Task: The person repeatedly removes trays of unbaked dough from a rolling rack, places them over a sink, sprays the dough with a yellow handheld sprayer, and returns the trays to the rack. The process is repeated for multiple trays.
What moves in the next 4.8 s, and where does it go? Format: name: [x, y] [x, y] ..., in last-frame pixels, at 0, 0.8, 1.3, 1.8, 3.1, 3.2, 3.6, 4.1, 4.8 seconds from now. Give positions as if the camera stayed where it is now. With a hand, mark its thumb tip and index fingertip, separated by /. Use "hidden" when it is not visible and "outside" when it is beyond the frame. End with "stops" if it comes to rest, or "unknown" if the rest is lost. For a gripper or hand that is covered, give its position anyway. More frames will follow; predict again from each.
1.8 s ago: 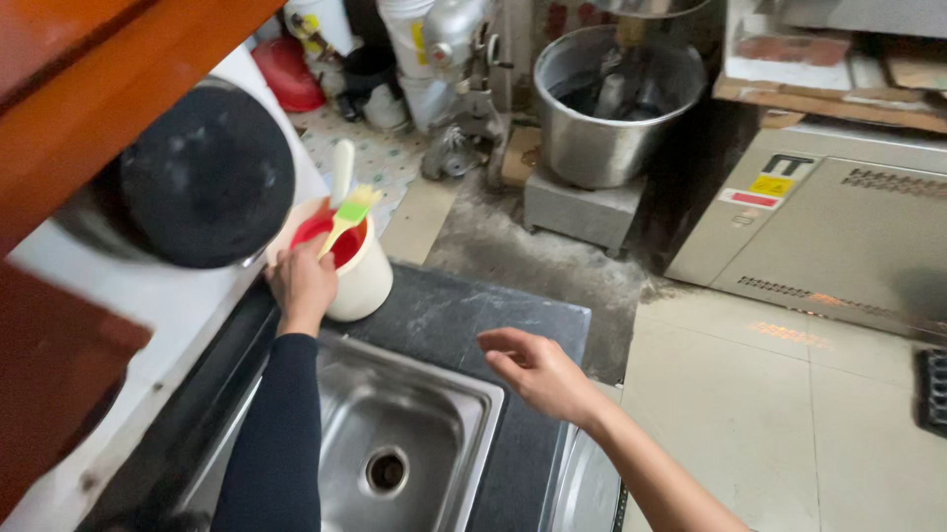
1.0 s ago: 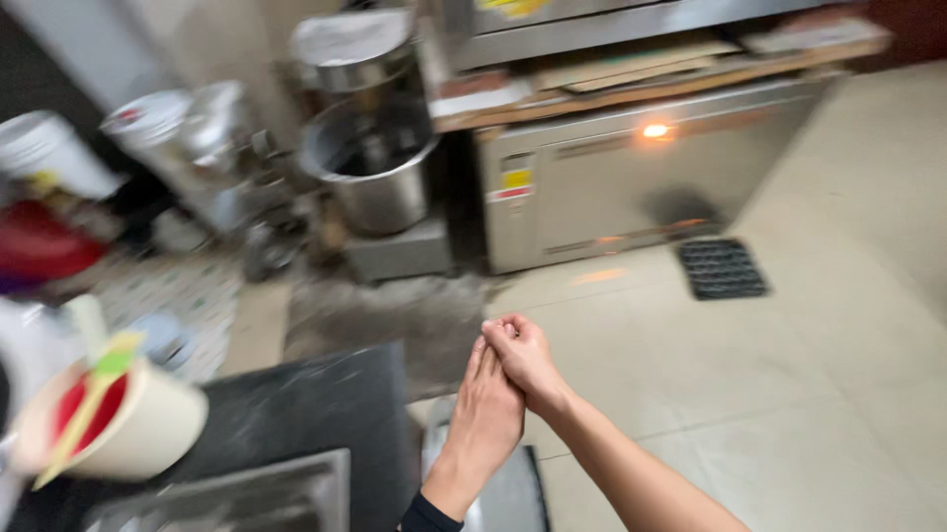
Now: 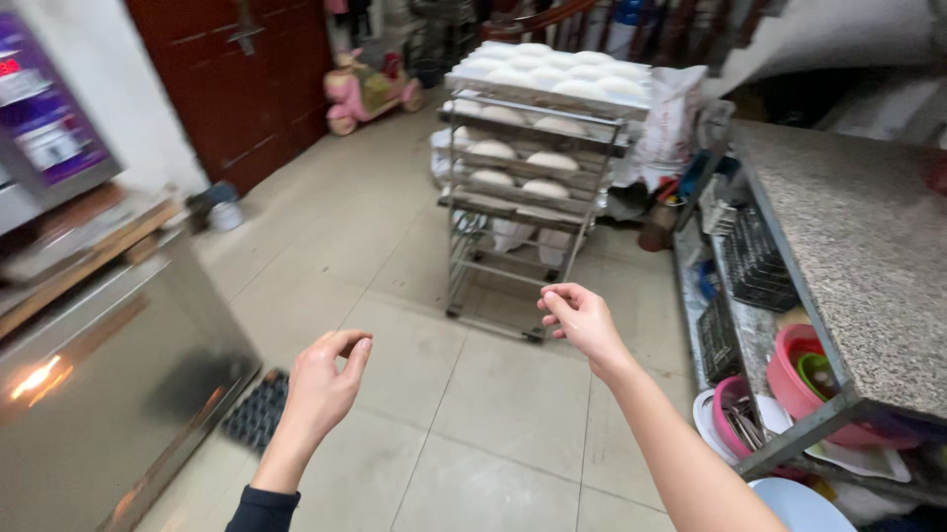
metal rolling rack: [525, 214] [525, 214] [604, 192] [614, 198] [542, 234] [543, 240] [549, 240] [573, 243] [570, 236]
perforated tray of dough loaves: [550, 74] [550, 74] [550, 74] [550, 74] [550, 74] [550, 74] [550, 74] [550, 74] [617, 102]
left hand: [366, 343]/[367, 336] [501, 141]/[500, 134] [557, 143]/[552, 132] [580, 145]/[569, 149] [415, 116]/[419, 113] [423, 124]/[432, 128] [459, 159]/[468, 165] [477, 160]/[484, 163] [504, 126]/[503, 155]
right hand: [550, 294]/[542, 294] [604, 154]/[598, 161] [635, 187]/[627, 192] [625, 190]/[615, 192] [686, 190]/[678, 190] [690, 187]/[681, 193] [713, 211]/[704, 205] [739, 199]/[732, 192] [734, 153]/[715, 177]

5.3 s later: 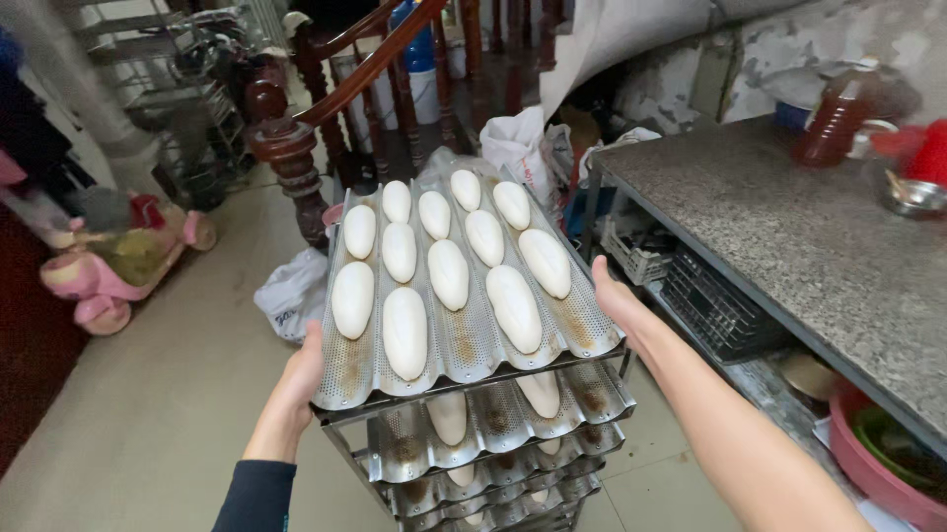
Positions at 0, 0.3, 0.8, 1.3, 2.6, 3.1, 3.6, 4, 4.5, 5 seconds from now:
perforated tray of dough loaves: [448, 276] [455, 276] [638, 333] outside hidden hidden hidden hidden hidden hidden
left hand: [311, 323]/[339, 339] [318, 318]/[345, 350] [484, 302]/[491, 331] outside unknown
right hand: [596, 256]/[575, 287] [629, 267]/[591, 308] outside/[803, 480] unknown

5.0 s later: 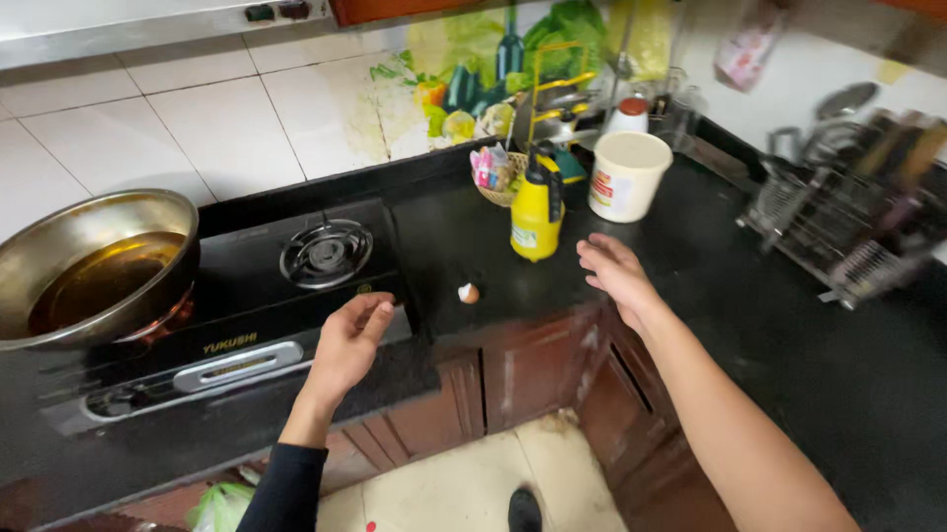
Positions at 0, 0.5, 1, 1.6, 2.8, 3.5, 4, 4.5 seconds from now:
yellow pump sprayer with black handle: [536, 210] [545, 207] [604, 242] [940, 523] outside outside outside outside
left hand: [387, 309]/[389, 301] [437, 227]/[435, 232] [491, 221]/[496, 230] [746, 343]/[756, 338] outside outside outside outside
right hand: [582, 248]/[589, 238] [549, 179]/[551, 191] [624, 202]/[622, 213] outside outside outside outside outside

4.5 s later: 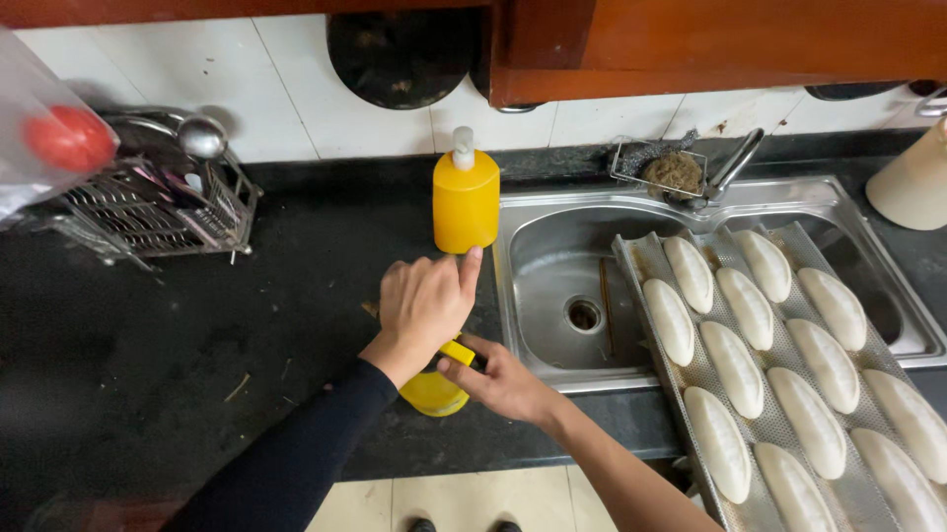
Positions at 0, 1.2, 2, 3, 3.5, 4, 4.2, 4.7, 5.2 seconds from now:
yellow pump sprayer with black handle: [434, 381] [441, 378] [436, 380] [576, 438] outside outside outside outside outside
left hand: [476, 252]/[448, 291] [474, 252]/[455, 286] [500, 225]/[458, 244] [510, 252]/[494, 248] [682, 296]/[684, 245] [741, 370]/[724, 323] [742, 374]/[719, 328] [760, 413]/[739, 367] [749, 499]/[725, 442]
right hand: [442, 365]/[437, 353] [440, 367]/[442, 347] [442, 376]/[442, 366] [651, 391]/[593, 408] outside outside outside outside outside

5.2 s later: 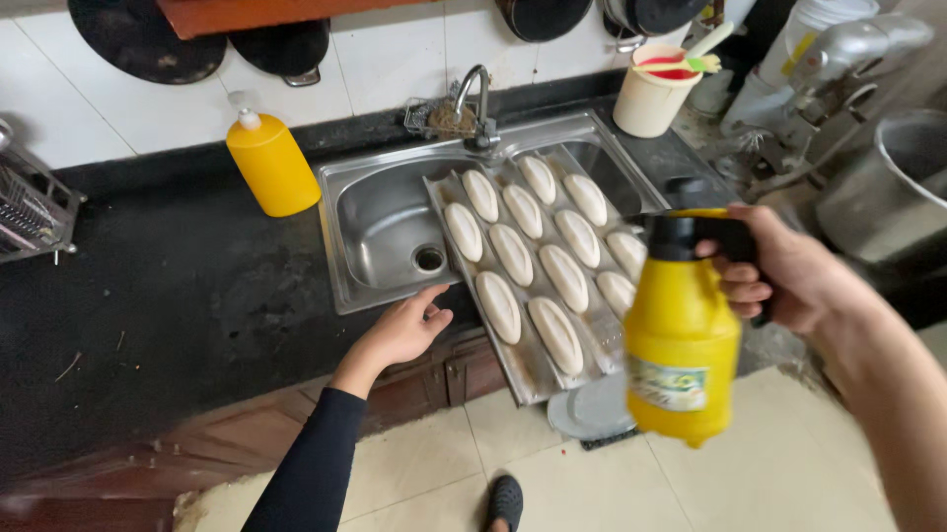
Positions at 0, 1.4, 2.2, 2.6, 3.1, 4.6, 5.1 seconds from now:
perforated tray of dough loaves: [559, 276] [559, 276] [559, 276] [559, 276] [559, 276] [542, 285] [545, 287]
yellow pump sprayer with black handle: [682, 328] [659, 355] [649, 198] [412, 229] [211, 251] [275, 237] [275, 237]
left hand: [450, 313]/[443, 285] [499, 341]/[490, 319] [451, 292]/[441, 269] [286, 319]/[281, 299] [128, 349]/[133, 331] [466, 338]/[468, 355] [455, 342]/[445, 351]
right hand: [731, 207]/[708, 253] [712, 228]/[692, 286] [660, 103]/[649, 139] [392, 153]/[401, 180] [185, 237]/[195, 239] [658, 266]/[651, 295] [683, 268]/[636, 296]

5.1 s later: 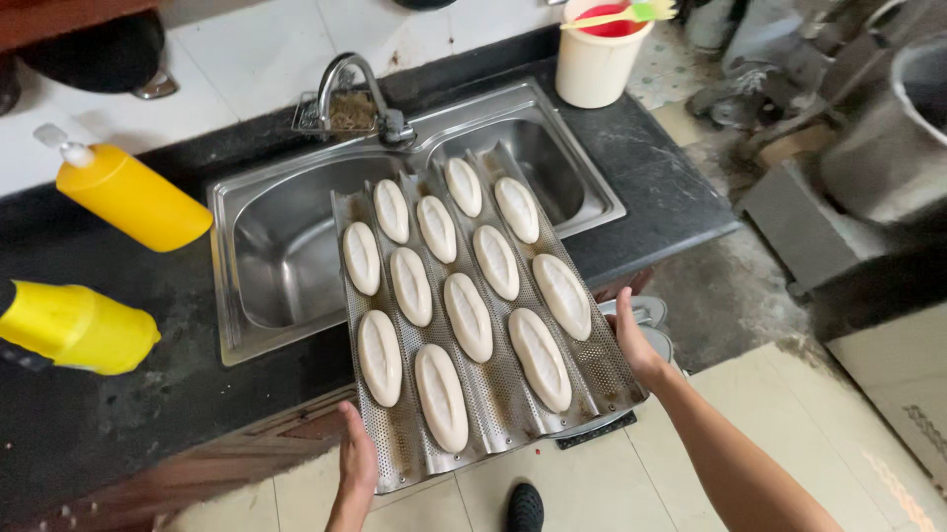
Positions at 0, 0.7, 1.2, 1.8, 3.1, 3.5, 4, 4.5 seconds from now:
perforated tray of dough loaves: [468, 315] [709, 433] outside hidden hidden hidden hidden hidden
left hand: [346, 406]/[353, 402] [485, 377]/[486, 380] outside unknown
right hand: [625, 290]/[576, 320] outside unknown

